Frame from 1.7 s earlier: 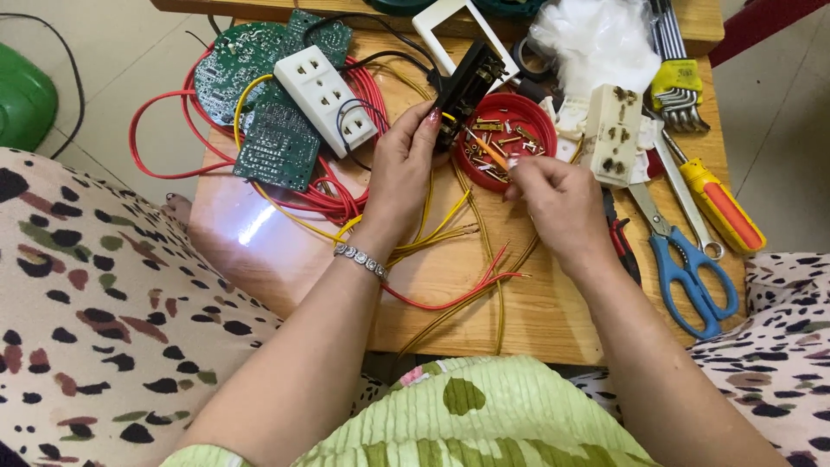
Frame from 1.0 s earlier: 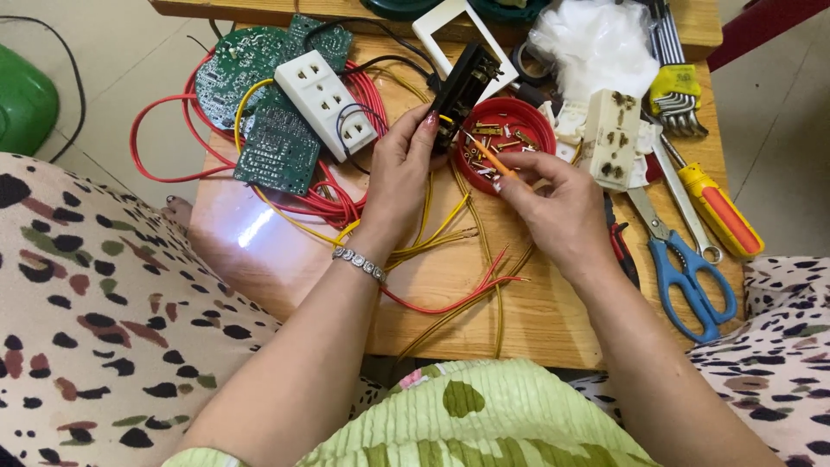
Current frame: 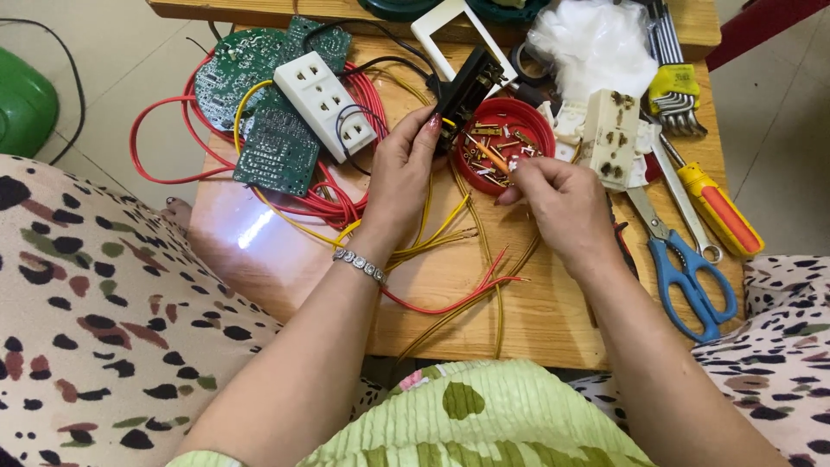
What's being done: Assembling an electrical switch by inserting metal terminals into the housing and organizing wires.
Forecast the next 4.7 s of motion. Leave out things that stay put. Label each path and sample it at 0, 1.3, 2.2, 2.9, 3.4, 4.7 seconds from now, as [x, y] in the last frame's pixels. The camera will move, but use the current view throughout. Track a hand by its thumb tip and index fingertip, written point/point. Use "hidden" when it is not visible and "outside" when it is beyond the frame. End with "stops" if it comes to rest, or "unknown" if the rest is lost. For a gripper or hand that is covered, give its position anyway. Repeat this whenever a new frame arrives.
black switch housing: [467, 92] [475, 123] [493, 124] [491, 123] [494, 126] [502, 127]
small orange screwdriver: [493, 158] [532, 138] [537, 137] [542, 135] [544, 132] [522, 138]
left hand: [430, 121]/[444, 108] [446, 119]/[452, 121] [478, 149]/[468, 126] [483, 151]/[471, 125] [470, 139]/[463, 125] [473, 151]/[466, 134]
right hand: [515, 172]/[500, 179] [504, 171]/[500, 158] [504, 167]/[506, 158] [505, 163]/[510, 159] [511, 168]/[512, 155] [519, 162]/[513, 153]

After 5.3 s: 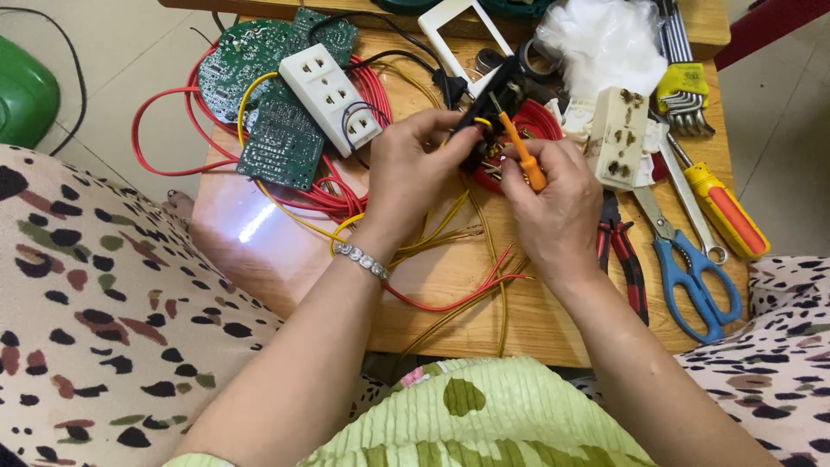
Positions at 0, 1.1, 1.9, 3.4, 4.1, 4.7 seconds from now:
black switch housing: [492, 110] [505, 121] [505, 113] [494, 106] [507, 102] [502, 102]
small orange screwdriver: [516, 141] [555, 121] [568, 123] [547, 131] [557, 139] [548, 132]
left hand: [478, 135]/[474, 122] [474, 129]/[470, 123] [471, 130]/[470, 120] [458, 123]/[457, 116] [463, 130]/[463, 120] [465, 129]/[465, 119]
right hand: [507, 164]/[507, 155] [516, 146]/[523, 150] [527, 156]/[529, 139] [520, 158]/[519, 147] [519, 153]/[516, 159] [519, 159]/[523, 147]

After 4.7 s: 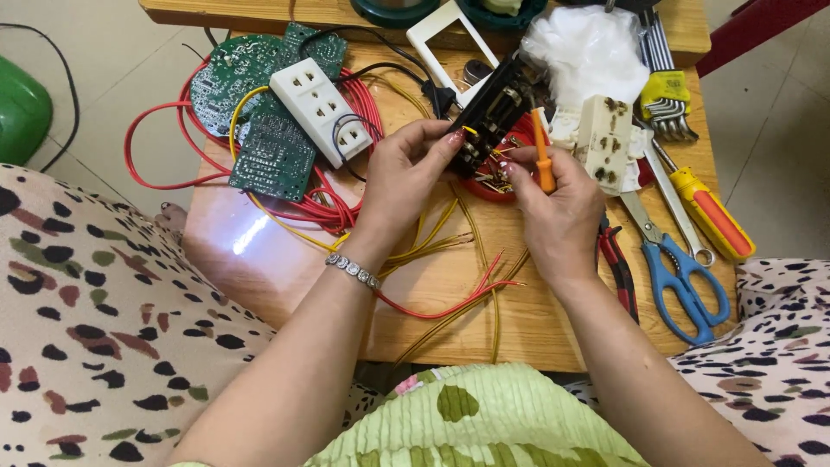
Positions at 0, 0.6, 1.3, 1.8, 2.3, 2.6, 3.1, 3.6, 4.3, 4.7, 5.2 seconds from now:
black switch housing: [494, 112] [494, 109] [507, 117] [479, 100] [444, 72] [454, 100] [456, 101] [460, 101] stops
small orange screwdriver: [539, 141] [548, 138] [530, 160] [530, 154] [498, 153] [483, 152] [479, 163] stops
left hand: [457, 138]/[458, 128] [452, 129]/[456, 119] [456, 129]/[468, 127] [434, 118]/[445, 120] [424, 111]/[416, 97] [428, 122]/[427, 113] [430, 124]/[433, 115] [431, 128]/[441, 116] [430, 134]/[440, 122] stops
right hand: [511, 168]/[515, 155] [525, 156]/[515, 159] [489, 179]/[497, 162] [497, 171]/[505, 168] [499, 176]/[494, 146] [493, 180]/[485, 149] [494, 185]/[480, 163] [501, 181]/[486, 162] [491, 190]/[485, 165] stops

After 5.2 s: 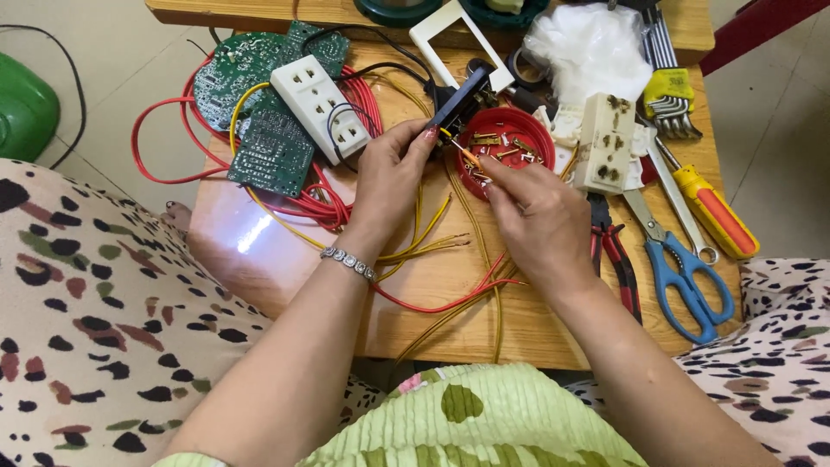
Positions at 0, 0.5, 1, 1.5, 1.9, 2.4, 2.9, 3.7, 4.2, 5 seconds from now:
left hand: [433, 135]/[442, 125] [429, 132]/[442, 120] [432, 131]/[443, 119] [430, 131]/[440, 119] [428, 129]/[438, 120] [430, 131]/[440, 120] [426, 124]/[433, 114] [432, 125]/[437, 116] [421, 123]/[429, 115] [421, 121]/[429, 113]
right hand: [493, 189]/[481, 163] [491, 191]/[491, 159] [493, 188]/[485, 177] [508, 175]/[489, 171] [493, 180]/[490, 162] [509, 175]/[491, 160] [497, 182]/[487, 161] [503, 175]/[488, 156] [504, 177]/[489, 161] [513, 173]/[499, 157]

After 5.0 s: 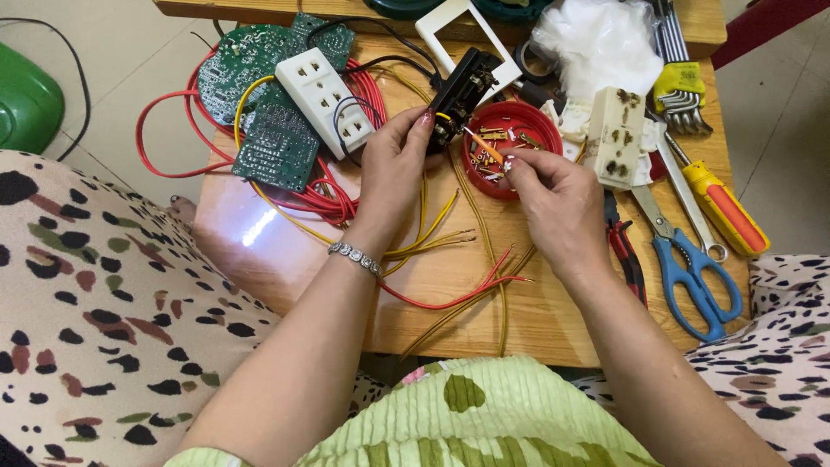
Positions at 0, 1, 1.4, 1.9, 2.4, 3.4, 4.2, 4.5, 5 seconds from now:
right hand: [518, 168]/[504, 152] [511, 175]/[500, 161] [518, 171]/[508, 183] [515, 173]/[512, 173] [503, 176]/[520, 163] [505, 184]/[519, 162] [510, 174]/[505, 167] [510, 172]/[503, 191] [505, 173]/[495, 178]

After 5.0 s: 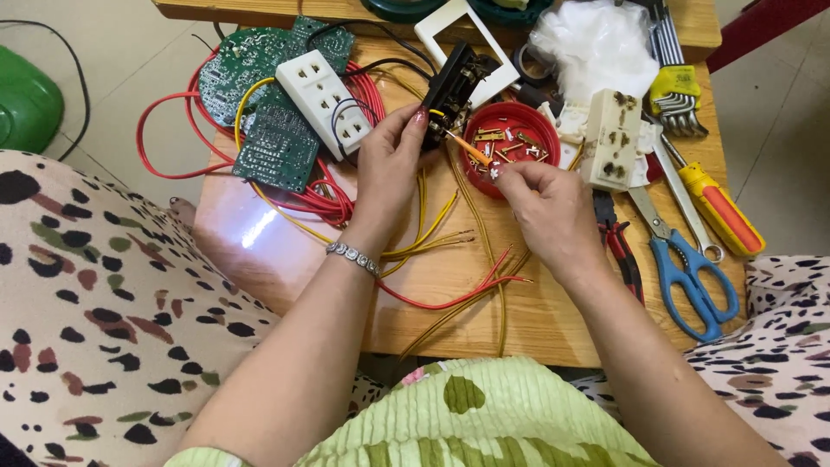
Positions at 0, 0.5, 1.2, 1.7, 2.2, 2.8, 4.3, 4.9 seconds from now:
right hand: [506, 175]/[495, 180] [512, 168]/[499, 169] [508, 170]/[495, 181] [506, 166]/[493, 171] [514, 166]/[501, 167] [503, 179]/[491, 176] [502, 172]/[492, 168] [512, 168]/[502, 164]

